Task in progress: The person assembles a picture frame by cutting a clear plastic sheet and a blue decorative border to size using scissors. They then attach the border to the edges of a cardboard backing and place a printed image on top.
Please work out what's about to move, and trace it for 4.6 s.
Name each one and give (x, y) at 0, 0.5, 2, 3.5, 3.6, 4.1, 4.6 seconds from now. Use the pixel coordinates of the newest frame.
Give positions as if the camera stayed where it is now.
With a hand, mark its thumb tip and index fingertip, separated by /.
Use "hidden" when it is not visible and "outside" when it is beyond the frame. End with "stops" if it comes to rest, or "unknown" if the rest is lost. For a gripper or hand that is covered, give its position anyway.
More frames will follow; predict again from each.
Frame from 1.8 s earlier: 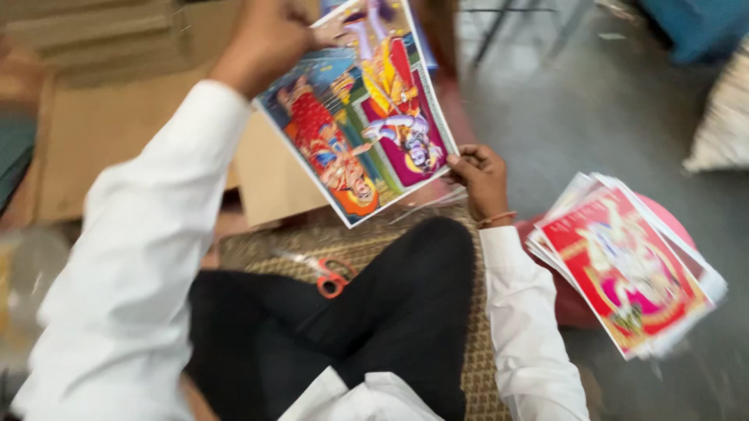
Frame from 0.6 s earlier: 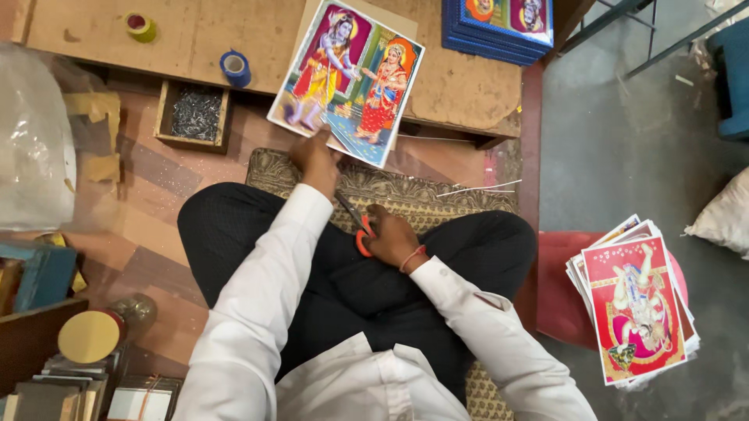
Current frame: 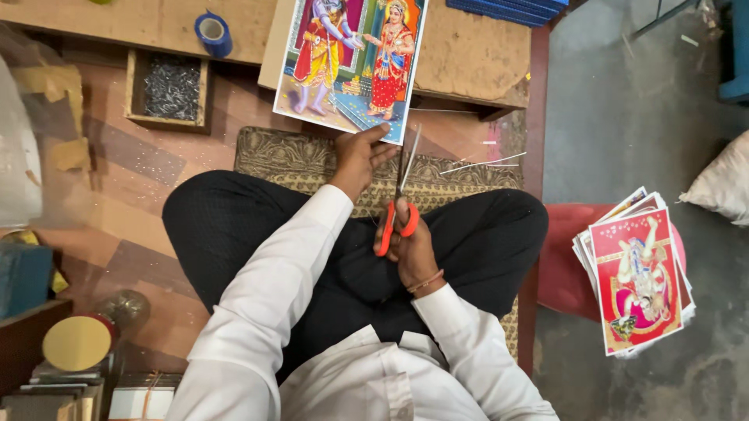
printed picture of two deities: (352, 55) (356, 72) (360, 68) (368, 69) (370, 75) (368, 69) (373, 82)
orange-handled scissors: (398, 199) (401, 191) (405, 177) (418, 155) (424, 142) (419, 165) (430, 144)
left hand: (390, 120)/(389, 119) (396, 130)/(393, 126) (401, 137)/(399, 135) (403, 146)/(400, 139) (404, 151)/(399, 136) (409, 144)/(402, 142) (412, 159)/(404, 157)
right hand: (407, 202)/(384, 208) (402, 197)/(388, 193) (406, 177)/(396, 192) (422, 152)/(413, 165) (431, 137)/(423, 155) (431, 168)/(407, 171) (436, 139)/(421, 147)

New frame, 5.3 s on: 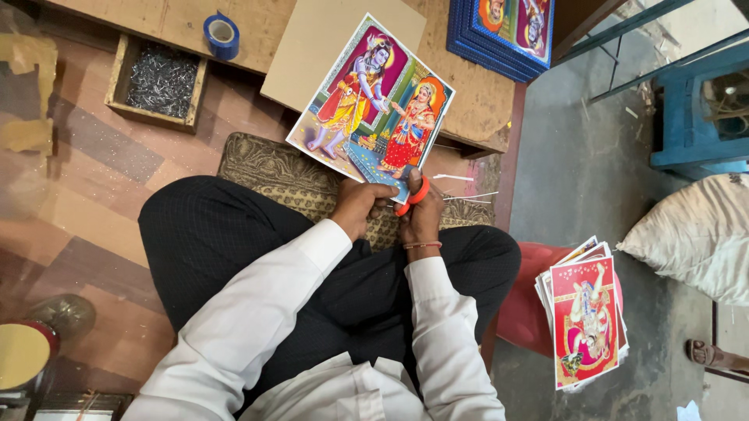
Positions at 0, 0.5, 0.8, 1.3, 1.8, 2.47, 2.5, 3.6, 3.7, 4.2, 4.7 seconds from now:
printed picture of two deities: (371, 108) (361, 121) (360, 121) (356, 121) (333, 75) (332, 58) (331, 58) (365, 61) stops
orange-handled scissors: (418, 179) (421, 173) (419, 174) (421, 164) (423, 204) (378, 198) stops
left hand: (398, 188)/(390, 185) (388, 201)/(380, 196) (389, 199)/(381, 194) (384, 201)/(377, 199) (370, 150)/(364, 148) (281, 89)/(231, 71) (281, 86)/(232, 70) (303, 136)/(305, 117) (306, 135)/(306, 118) (308, 131)/(305, 118) (310, 128)/(307, 115)
right hand: (419, 170)/(409, 179) (422, 162)/(408, 175) (418, 162)/(406, 174) (421, 146)/(410, 163) (415, 187)/(411, 196) (367, 205)/(376, 199) (368, 203)/(376, 199) (396, 148)/(406, 126) stops

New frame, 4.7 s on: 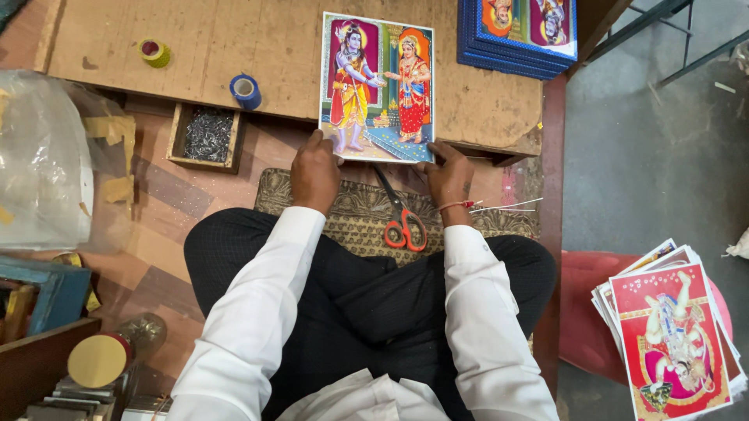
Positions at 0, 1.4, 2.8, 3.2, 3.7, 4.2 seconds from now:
left hand: (335, 157)/(331, 145) (332, 158)/(319, 138) (167, 191)/(136, 180) (111, 160)/(111, 165) (49, 166)/(44, 167) (17, 168)/(10, 168)
right hand: (419, 162)/(431, 140) (417, 166)/(430, 150) (439, 169)/(453, 145) (516, 157)/(550, 123) (511, 174)/(522, 159) (515, 169)/(520, 164)

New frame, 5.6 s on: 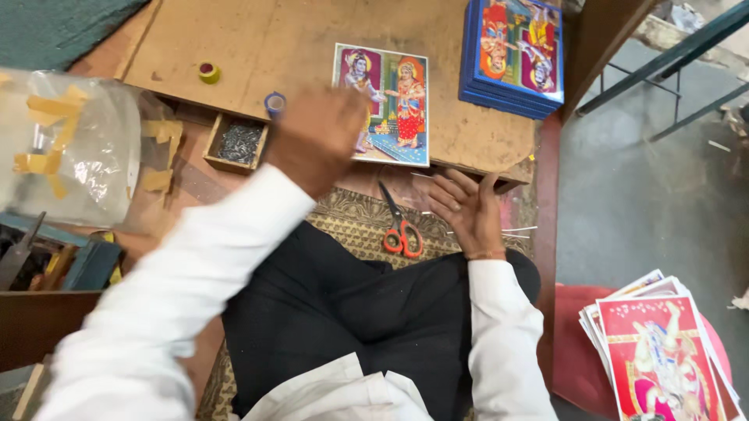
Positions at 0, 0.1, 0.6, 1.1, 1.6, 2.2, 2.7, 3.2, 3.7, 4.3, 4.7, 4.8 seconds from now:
orange-handled scissors: (398, 223) (398, 223) (398, 223) (401, 232) (395, 258) (395, 243) (394, 243) (396, 242) stops
clear plastic sheet: (380, 146) (389, 159) (363, 165) stops
left hand: (343, 123)/(353, 105) (377, 166)/(381, 150) (384, 202)/(387, 210) (396, 185)/(397, 189) (398, 191)/(398, 192) (400, 191)/(400, 193) (394, 194)/(393, 197) (398, 194)/(397, 196) (399, 192)/(401, 195) (402, 202)/(404, 207) stops
right hand: (489, 177)/(450, 174) (479, 171)/(440, 173) (408, 181)/(405, 177) (400, 246)/(415, 230) (404, 260)/(386, 271) (390, 254)/(388, 252) (384, 253)/(385, 247) (387, 253)/(388, 249) (387, 257)/(391, 250) (398, 250)/(393, 247) stops

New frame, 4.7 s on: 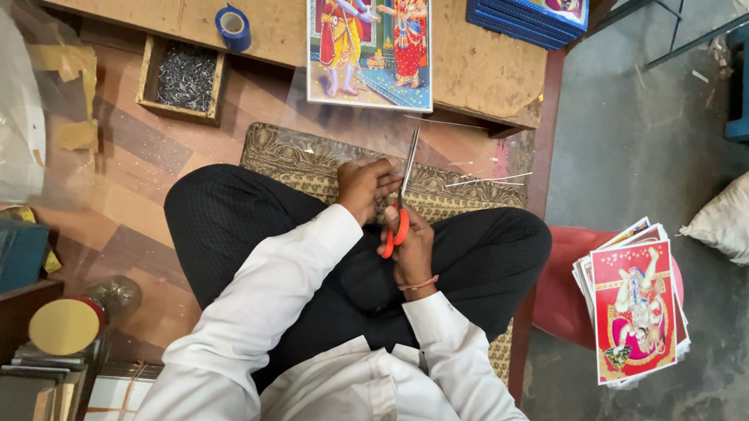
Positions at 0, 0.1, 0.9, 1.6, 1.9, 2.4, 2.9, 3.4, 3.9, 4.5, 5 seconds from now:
orange-handled scissors: (400, 202) (400, 203) (402, 197) (403, 198) (407, 193) (408, 194) (414, 182) (415, 179) (418, 170) (426, 159) (430, 149)
clear plastic sheet: (353, 111) (353, 111) (350, 119) (353, 119) (353, 126) (353, 127) (355, 132) stops
left hand: (391, 156)/(395, 159) (392, 157)/(395, 160) (389, 172)/(387, 178) (391, 175)/(386, 182) (388, 188)/(386, 195) (390, 188)/(388, 196) (388, 197)/(389, 202) (388, 198)/(388, 203) (388, 199)/(385, 205) (388, 205)/(386, 207) (387, 205)/(384, 206)
right hand: (391, 210)/(386, 209) (390, 211)/(386, 210) (394, 202)/(385, 204) (396, 203)/(388, 203) (403, 197)/(395, 211) (401, 199)/(394, 213) (413, 183)/(400, 196) (412, 182)/(403, 199) (410, 167)/(405, 185) (420, 156)/(413, 176) (425, 144)/(417, 157)

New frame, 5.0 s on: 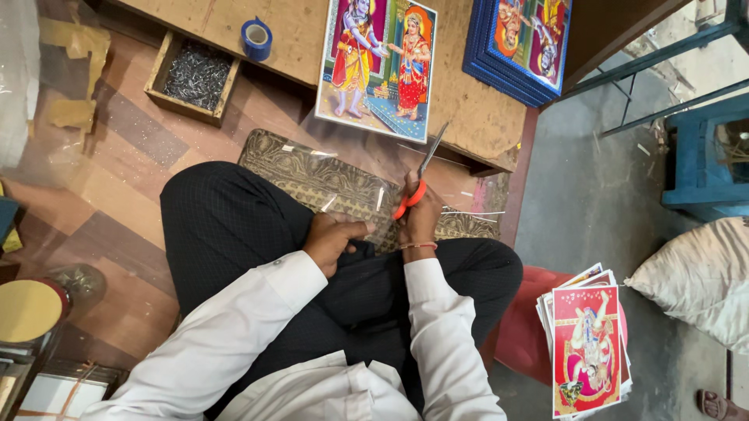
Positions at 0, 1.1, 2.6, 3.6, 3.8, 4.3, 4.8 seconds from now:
orange-handled scissors: (419, 178) (422, 189) (403, 196) hidden hidden hidden (407, 167)
clear plastic sheet: (351, 158) (353, 123) (374, 73) (376, 63) stops
left hand: (374, 225)/(370, 226) (393, 149)/(396, 152) (323, 119)/(323, 107) (323, 116)/(314, 111) (322, 119)/(312, 112) (326, 129)/(313, 100) (326, 117)/(325, 100)
right hand: (415, 172)/(405, 184) (432, 163)/(432, 167) (408, 146)/(417, 134) (411, 145)/(418, 137) (410, 144)/(418, 137) (408, 149)/(412, 141) (398, 169)/(407, 158)

